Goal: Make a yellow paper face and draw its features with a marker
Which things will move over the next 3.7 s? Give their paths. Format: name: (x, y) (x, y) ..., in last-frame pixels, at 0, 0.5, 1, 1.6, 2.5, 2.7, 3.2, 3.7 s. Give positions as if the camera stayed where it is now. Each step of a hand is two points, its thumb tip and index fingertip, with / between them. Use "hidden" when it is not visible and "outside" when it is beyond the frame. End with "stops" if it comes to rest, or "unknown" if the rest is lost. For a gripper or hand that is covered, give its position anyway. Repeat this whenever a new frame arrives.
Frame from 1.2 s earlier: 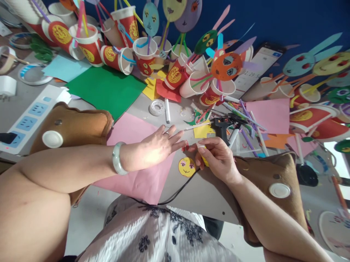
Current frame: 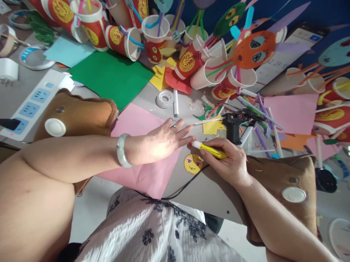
yellow glue stick with white tip: (208, 150) (204, 153) (215, 152) (209, 155) (209, 152) stops
right hand: (201, 149)/(203, 146) (196, 151)/(195, 149) (202, 149)/(205, 149) (198, 151)/(200, 150) (200, 148)/(202, 147) (199, 149)/(202, 149) (200, 148)/(203, 148) (201, 148)/(205, 150)

